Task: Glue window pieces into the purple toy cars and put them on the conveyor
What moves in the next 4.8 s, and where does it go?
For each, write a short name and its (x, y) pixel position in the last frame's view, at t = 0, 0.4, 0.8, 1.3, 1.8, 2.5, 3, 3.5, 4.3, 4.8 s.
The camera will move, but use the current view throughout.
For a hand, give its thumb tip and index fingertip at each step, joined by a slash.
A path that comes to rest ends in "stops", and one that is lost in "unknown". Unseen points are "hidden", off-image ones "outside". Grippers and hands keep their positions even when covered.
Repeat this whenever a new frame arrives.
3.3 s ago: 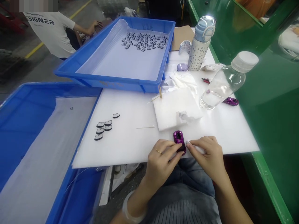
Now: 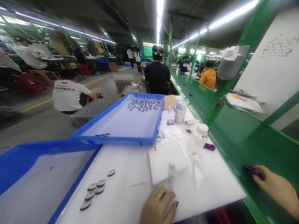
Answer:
purple toy car: (255, 172) (169, 203) (172, 210) (175, 205) (175, 205) (175, 205) (177, 205) (177, 206) (178, 210) (178, 213)
clear glue syringe: (172, 169) (172, 169) (182, 166) (212, 189) (202, 190) (206, 201) (206, 209) (189, 158) (175, 159) (175, 159)
thin toothpick: (139, 184) (139, 184) (139, 184) (139, 184) (139, 184) (139, 184) (139, 184) (139, 184) (137, 199) (136, 210)
left hand: (173, 202)/(175, 197) (163, 217)/(170, 199) outside/(176, 207) (180, 213)/(175, 193) (181, 212)/(175, 193) (183, 212)/(175, 194) (186, 212)/(176, 194) (188, 219)/(176, 195) (183, 217)/(173, 190) (184, 217)/(173, 197)
right hand: (249, 171)/(249, 167) (172, 191)/(172, 185) (174, 174)/(172, 177) (229, 190)/(208, 204) (220, 180)/(201, 202) (220, 199)/(200, 211) (219, 213)/(201, 219) (182, 157)/(178, 174) (133, 183)/(132, 193) (141, 190)/(142, 196)

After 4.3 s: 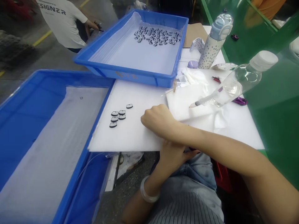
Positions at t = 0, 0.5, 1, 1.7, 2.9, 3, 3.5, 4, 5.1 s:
purple toy car: (193, 144) (193, 145) (192, 142) (192, 138) (190, 134) stops
thin toothpick: (157, 129) (157, 135) (182, 133) (204, 134) stops
white wiping cloth: (220, 120) (220, 120) (220, 120) (220, 120) outside outside (275, 99) (298, 65) (190, 146)
clear plastic bottle with white cap: (240, 82) (240, 82) (240, 82) (240, 82) (240, 82) (240, 82) (263, 87) (253, 88) (243, 85)
black-edged window piece: (122, 117) (122, 117) (122, 117) (122, 117) (122, 112) (121, 112) (152, 129) (159, 127) (184, 145)
left hand: (197, 148)/(190, 130) (198, 149)/(189, 134) (196, 147)/(191, 135) (200, 147)/(192, 133) (120, 107)/(125, 111) (115, 105)/(122, 106) (148, 127)/(152, 128) (161, 129)/(160, 124) (189, 145)/(189, 139)
right hand: (152, 116)/(152, 123) (160, 123)/(161, 127) (183, 136)/(184, 140) (206, 137)/(211, 147) outside outside/(297, 58) (292, 87)/(286, 78) (287, 72)/outside (193, 154)/(189, 149)

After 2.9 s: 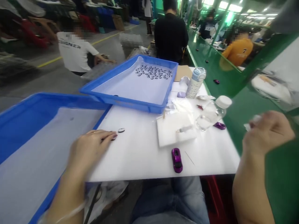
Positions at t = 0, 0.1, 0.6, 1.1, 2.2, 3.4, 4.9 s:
purple toy car: (177, 160) (177, 160) (177, 160) (177, 160) (177, 160) (177, 160) (262, 179)
thin toothpick: (189, 157) (189, 157) (189, 157) (189, 157) (189, 157) (190, 160) (198, 148)
white wiping cloth: (252, 123) (248, 101) (246, 127) (249, 107) (174, 172) (205, 175) (214, 148)
clear plastic bottle with white cap: (213, 114) (213, 114) (234, 116) (223, 119) (215, 117) stops
black-edged window piece: (113, 137) (113, 137) (141, 155) (148, 152) (169, 172) (178, 164) hidden
left hand: (113, 133)/(117, 136) (109, 131)/(115, 131) (138, 153)/(141, 153) (150, 155)/(149, 149) (173, 172)/(174, 166) (175, 164)/(178, 157) (172, 163)/(177, 161)
right hand: (274, 110)/(252, 118) (243, 102)/(242, 104) (253, 118)/(248, 111) (240, 111)/(248, 100) (176, 182)/(173, 176) (196, 169)/(196, 170) (260, 175)/(262, 174)

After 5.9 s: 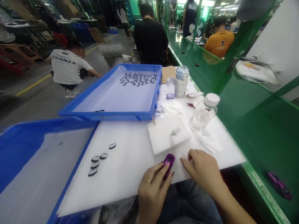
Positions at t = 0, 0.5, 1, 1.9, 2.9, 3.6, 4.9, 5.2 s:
purple toy car: (168, 165) (174, 169) (175, 172) (174, 174) (175, 171) (175, 173) (170, 168) (170, 168)
clear glue syringe: (175, 132) (175, 132) (201, 152) (202, 158) (203, 184) (192, 131) (168, 132) (168, 132)
white wiping cloth: (210, 142) (210, 142) (210, 142) (210, 142) (210, 142) hidden (222, 144) (222, 119)
black-edged window piece: (93, 172) (93, 172) (93, 172) (93, 172) (93, 172) (93, 172) (86, 174) (105, 182)
left hand: (167, 173)/(168, 164) (174, 179)/(177, 162) (173, 184)/(176, 163) (175, 182)/(177, 163) (179, 182)/(177, 162) (178, 183)/(177, 163) (85, 178)/(87, 176) (101, 190)/(102, 185)
right hand: (183, 157)/(191, 163) (194, 136)/(195, 133) (188, 154)/(185, 154) (218, 147)/(199, 171) (214, 185)/(198, 191) (178, 129)/(176, 146) (228, 133)/(231, 141) unknown

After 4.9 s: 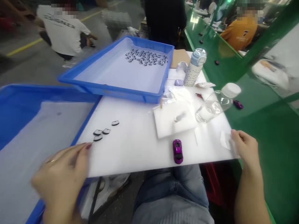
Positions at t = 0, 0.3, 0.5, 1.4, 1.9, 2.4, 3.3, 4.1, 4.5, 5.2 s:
white wiping cloth: (227, 140) (237, 115) (250, 83) (230, 121) (237, 89) (172, 154) (184, 155) (183, 159) (191, 155) (191, 157)
clear plastic bottle with white cap: (216, 105) (216, 105) (216, 105) (244, 110) (217, 106) stops
black-edged window piece: (90, 144) (110, 154) (112, 157) (176, 158) (172, 158) (169, 158) (175, 157) (173, 157) (181, 156) (180, 156)
left hand: (90, 148)/(91, 146) (105, 160)/(106, 156) (111, 163)/(111, 156) (172, 153)/(175, 150) (167, 155)/(172, 151) (168, 157)/(171, 152) (176, 158)/(177, 149) (168, 160)/(172, 151) (180, 160)/(183, 153) (178, 161)/(181, 146)

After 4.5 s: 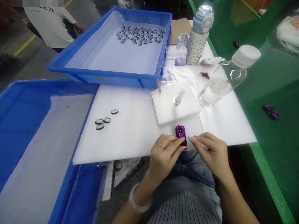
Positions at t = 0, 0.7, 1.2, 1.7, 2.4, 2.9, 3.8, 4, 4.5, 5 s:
purple toy car: (181, 136) (181, 137) (183, 137) (185, 134) (287, 179) stops
purple toy car: (271, 112) (271, 112) (271, 112) (271, 112) (285, 132) (183, 142) (178, 140) stops
clear glue syringe: (178, 98) (178, 98) (178, 98) (178, 98) (178, 98) (178, 98) (233, 134) (221, 132) (219, 132) (219, 136)
white wiping cloth: (194, 140) (194, 142) (217, 129) (219, 117) stops
left hand: (183, 145)/(185, 138) (181, 146)/(183, 131) (189, 147)/(184, 131) (178, 170)/(178, 139) (179, 144)/(181, 141) (176, 147)/(179, 133) (182, 150)/(185, 134) stops
right hand: (193, 141)/(189, 138) (190, 142)/(188, 141) (210, 129)/(211, 125) (183, 141)/(186, 131) (283, 135)/(291, 134) (188, 134)/(180, 131) (259, 135)/(214, 145) (261, 127)/(218, 145) (253, 124)/(214, 146) (256, 130)/(213, 148)

